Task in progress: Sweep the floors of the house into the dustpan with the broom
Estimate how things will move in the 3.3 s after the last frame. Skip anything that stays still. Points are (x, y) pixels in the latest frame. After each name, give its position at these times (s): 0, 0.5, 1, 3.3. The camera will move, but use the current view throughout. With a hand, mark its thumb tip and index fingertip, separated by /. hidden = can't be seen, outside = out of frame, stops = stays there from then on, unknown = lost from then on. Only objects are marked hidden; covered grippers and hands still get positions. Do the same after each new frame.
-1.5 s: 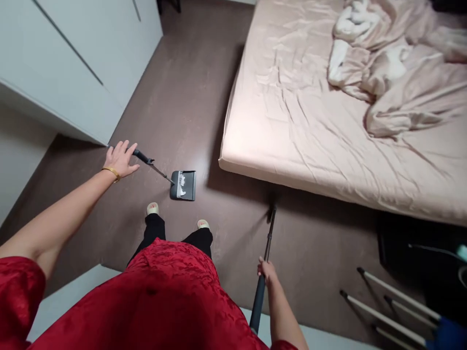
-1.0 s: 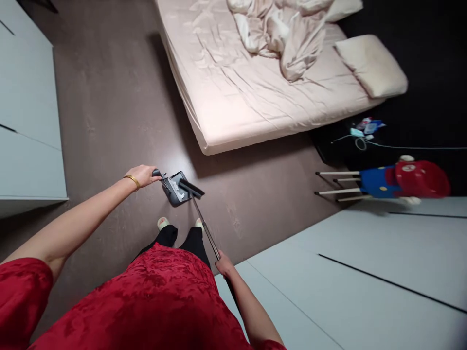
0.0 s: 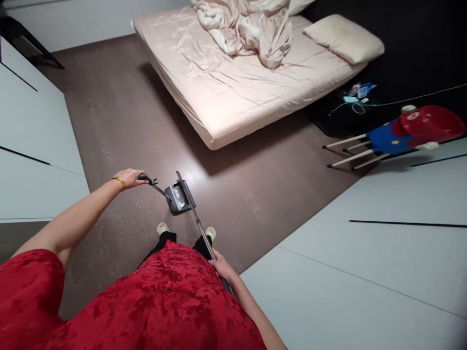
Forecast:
long-handled broom with dark grip: (204, 236) (202, 219) (185, 207) hidden
gray long-handled dustpan: (177, 198) (163, 193) (158, 189) (127, 158)
left hand: (148, 181)/(144, 180) (119, 172)/(115, 173) (100, 164)/(97, 167) (58, 110)/(58, 115)
right hand: (208, 262)/(205, 250) (194, 229)/(198, 223) (180, 217)/(187, 210) unknown

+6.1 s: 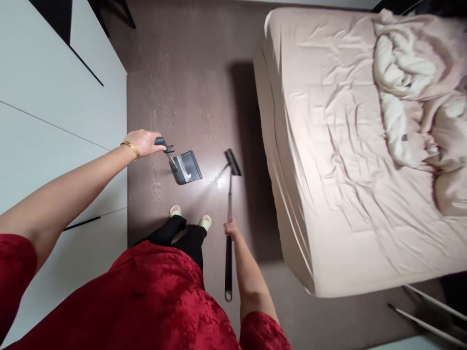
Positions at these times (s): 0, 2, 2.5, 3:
long-handled broom with dark grip: (230, 214) (254, 136) (257, 126) (252, 131)
gray long-handled dustpan: (184, 167) hidden (211, 61) (210, 58)
right hand: (224, 224)/(226, 219) (242, 139)/(245, 139) (249, 128)/(251, 128) (244, 140)/(249, 140)

